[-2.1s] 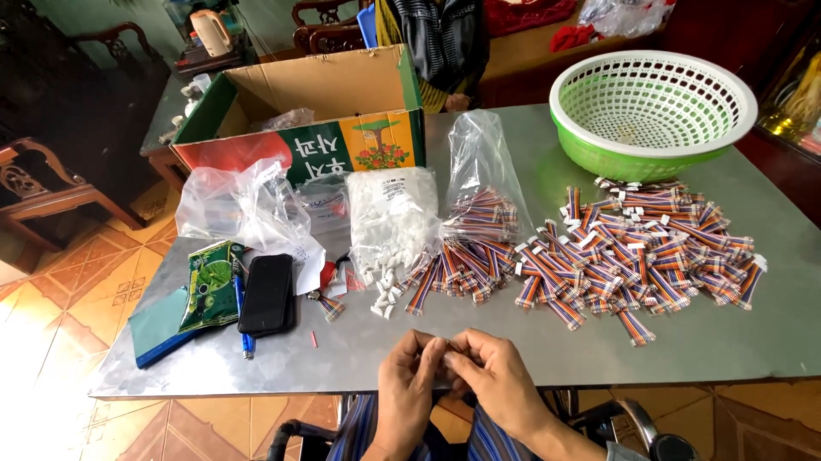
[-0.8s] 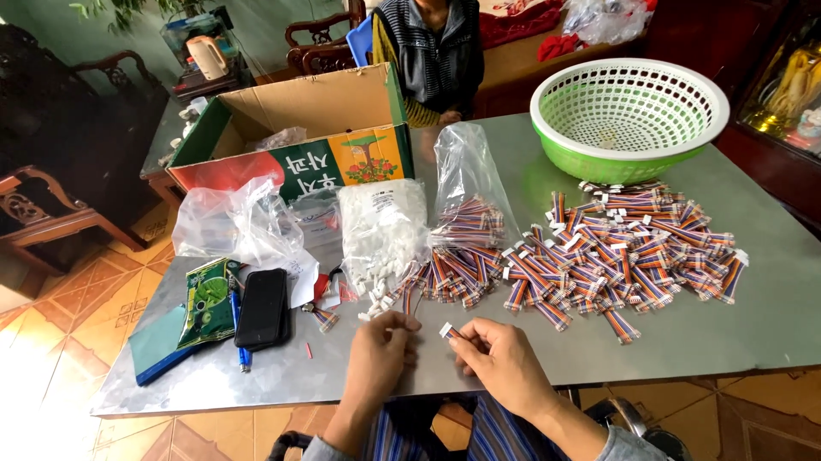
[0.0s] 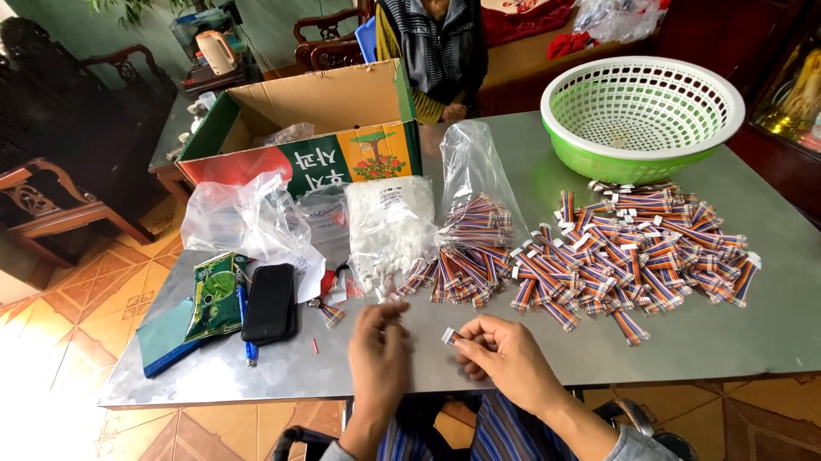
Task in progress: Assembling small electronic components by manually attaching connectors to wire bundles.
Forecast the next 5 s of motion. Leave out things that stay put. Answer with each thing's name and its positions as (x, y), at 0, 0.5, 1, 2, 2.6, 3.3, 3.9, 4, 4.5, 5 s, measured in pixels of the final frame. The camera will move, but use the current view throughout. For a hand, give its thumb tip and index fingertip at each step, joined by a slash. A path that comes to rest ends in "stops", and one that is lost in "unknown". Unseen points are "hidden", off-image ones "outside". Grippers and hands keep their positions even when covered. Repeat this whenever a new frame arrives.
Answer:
striped wire bundle with white connector: (459, 342) (469, 366) hidden hidden hidden hidden hidden hidden hidden hidden
striped wire bundle: (391, 301) (447, 328) (445, 327) (450, 336) (447, 386) (441, 354) (455, 340) stops
small white connector: (371, 314) (371, 314) (371, 314) (371, 314) (371, 314) (371, 314) (361, 313) (362, 312) (433, 343) (434, 341)
left hand: (390, 327)/(408, 310) (443, 339)/(440, 354) (441, 340)/(439, 359) (451, 365)/(424, 352) (439, 359)/(437, 361) (435, 344)/(431, 353) (371, 316)/(368, 319) (365, 315)/(363, 316) (433, 345)/(433, 346) (434, 344)/(436, 340)
right hand: (456, 344)/(460, 352) (453, 347)/(457, 362) (445, 355)/(454, 367) (443, 354)/(452, 365) (432, 367)/(446, 385) (440, 356)/(442, 366) (454, 342)/(456, 355) (455, 342)/(456, 354) (451, 346)/(448, 358) (457, 344)/(456, 355)

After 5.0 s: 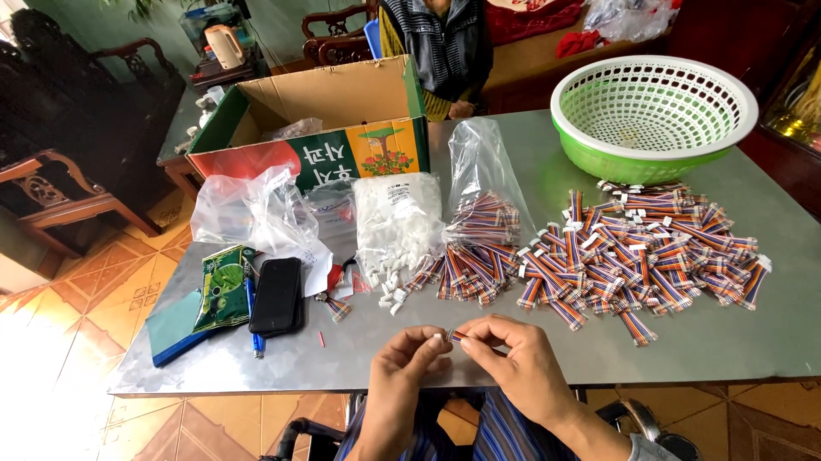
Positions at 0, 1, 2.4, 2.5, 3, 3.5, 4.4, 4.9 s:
small white connector: (443, 337) (445, 344) (453, 349) (453, 351) (453, 352) (451, 351) (449, 347) (447, 344)
right hand: (465, 340)/(463, 352) (461, 349)/(466, 364) (463, 349)/(467, 367) (459, 351)/(465, 369) (464, 356)/(471, 369) (458, 356)/(466, 367) (456, 356)/(460, 369) (449, 358)/(456, 357)

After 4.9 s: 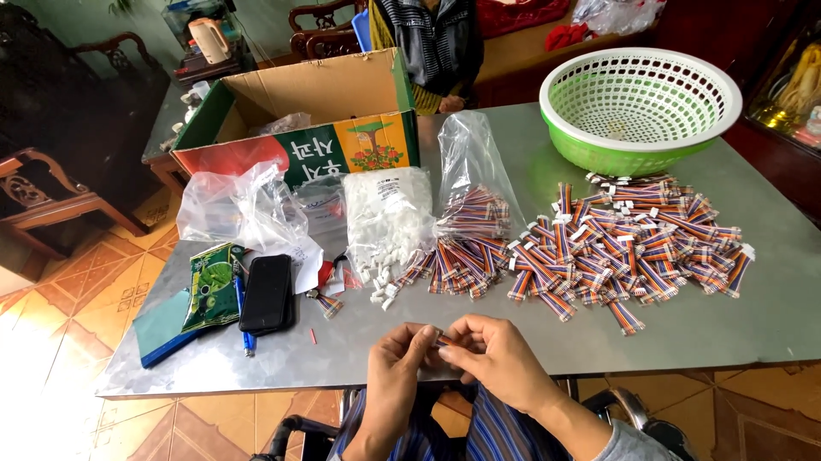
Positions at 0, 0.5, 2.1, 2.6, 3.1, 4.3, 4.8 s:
striped wire bundle: (449, 342) (444, 342) (490, 298) (495, 295) (492, 298) (528, 256) hidden
small white connector: (437, 337) hidden (482, 291) (485, 288) (483, 291) (509, 256) hidden
left hand: (432, 328)/(441, 343) (437, 331)/(442, 348) (471, 345)/(473, 351) unknown
right hand: (441, 351)/(447, 350) (443, 339)/(443, 353) (482, 299)/(491, 323) (489, 296)/(495, 315) (487, 302)/(489, 318) (517, 259)/(521, 256) (487, 241)/(491, 240)

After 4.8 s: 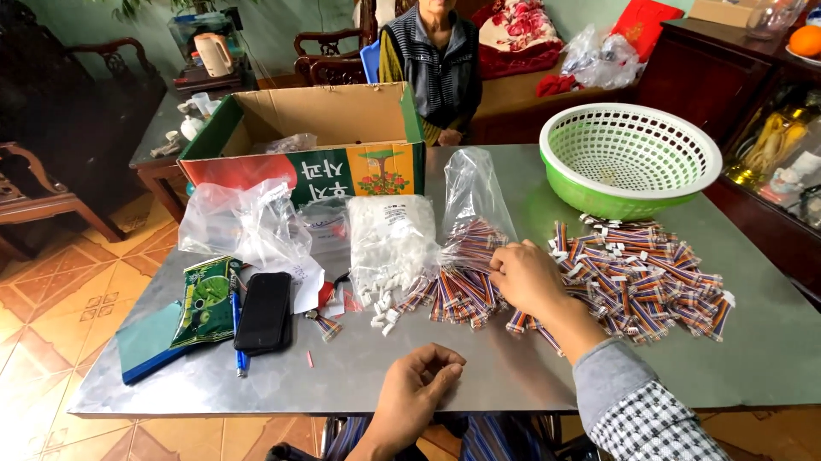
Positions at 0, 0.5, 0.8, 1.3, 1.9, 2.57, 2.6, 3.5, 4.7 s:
striped wire bundle: (493, 275) (484, 311) (466, 340) (460, 363) (451, 401) (465, 413) (465, 413) (454, 375) (475, 369)
small white connector: (387, 328) (387, 328) (387, 328) (387, 328) (387, 328) (387, 328) (387, 328) (387, 328) (439, 367)
left hand: (458, 365)/(461, 370) (460, 360)/(459, 371) (462, 370)/(458, 382) (455, 397)/(456, 406) (452, 384)/(447, 395) (458, 384)/(451, 387) (458, 384)/(452, 386) (450, 375)/(446, 368) (441, 367)/(441, 364)
right hand: (492, 275)/(496, 274) (479, 335)/(478, 333) (458, 364)/(455, 368) (453, 382)/(459, 394) (442, 401)/(456, 413) (448, 404)/(463, 415) (448, 405)/(462, 415) (450, 380)/(454, 394) (472, 369)/(468, 379)

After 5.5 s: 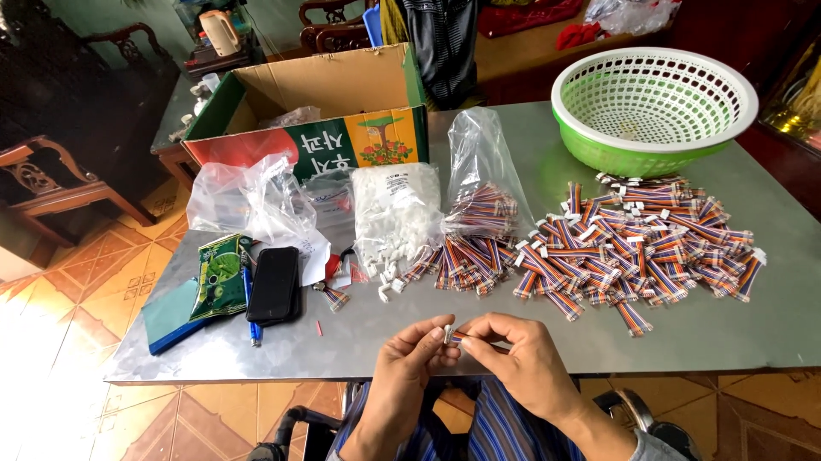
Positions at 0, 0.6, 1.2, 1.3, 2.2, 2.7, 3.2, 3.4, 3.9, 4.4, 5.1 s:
striped wire bundle: (467, 338) (468, 346) (466, 343) (466, 341) (461, 345) (459, 335) (451, 338) (449, 339) (454, 340) (450, 336) (527, 289)
small white connector: (448, 333) (453, 343) (452, 341) (453, 339) (448, 341) (450, 330) hidden hidden hidden hidden (519, 280)
left hand: (441, 332)/(451, 318) (446, 346)/(457, 330) (442, 343)/(455, 333) (444, 344)/(455, 330) (444, 340)/(454, 333) (440, 329)/(451, 338) (448, 331)/(449, 348) (441, 327)/(441, 348) (447, 329)/(450, 345) (440, 323)/(439, 341) (507, 272)/(486, 268)
right hand: (467, 338)/(464, 355) (467, 346)/(473, 363) (461, 343)/(468, 361) (463, 342)/(464, 356) (454, 352)/(456, 362) (448, 342)/(455, 355) (452, 340)/(455, 354) (447, 340)/(455, 354) (447, 344)/(444, 352) (446, 338)/(449, 359) (519, 290)/(510, 302)

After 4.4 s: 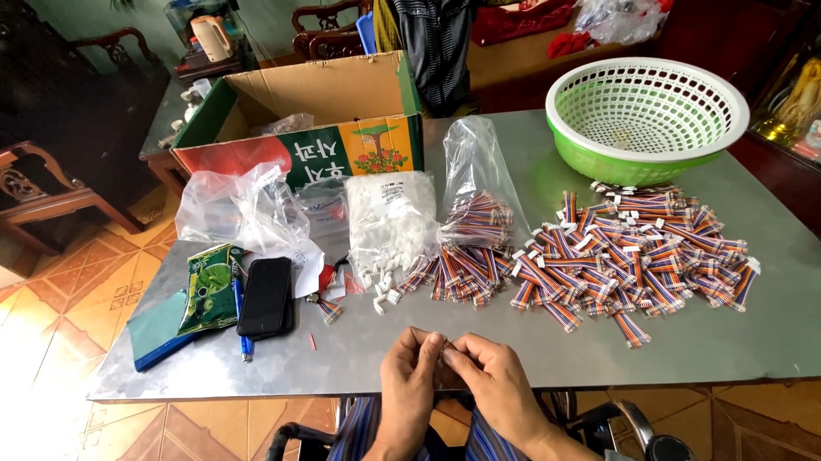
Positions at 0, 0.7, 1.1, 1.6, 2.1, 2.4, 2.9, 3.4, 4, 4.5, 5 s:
striped wire bundle: (448, 350) (525, 300) (510, 309) (492, 325) (468, 338) (470, 338) (539, 282) stops
striped wire bundle: hidden (461, 251) (452, 268) (443, 324) (452, 318) (452, 318) (444, 323) (442, 332) (452, 327) (453, 346) (449, 374)
small white connector: hidden (517, 291) (500, 300) (480, 315) (461, 331) (464, 330) (521, 270) stops
left hand: (437, 335)/(436, 355) (504, 283)/(483, 278) (456, 289)/(447, 297) (443, 333)/(440, 328) (454, 331)/(457, 343) (460, 331)/(467, 341) (420, 332)/(415, 336) (418, 344)/(408, 320) (447, 358)/(449, 370) (451, 373)/(450, 386) (444, 355)/(440, 355)
right hand: (444, 352)/(446, 373) (516, 301)/(508, 314) (500, 311)/(498, 329) (482, 326)/(482, 343) (463, 339)/(462, 354) (465, 345)/(466, 361) (486, 322)/(481, 302) (460, 345)/(458, 337) (441, 357)/(441, 358) (441, 357)/(449, 369) (438, 361)/(452, 378)

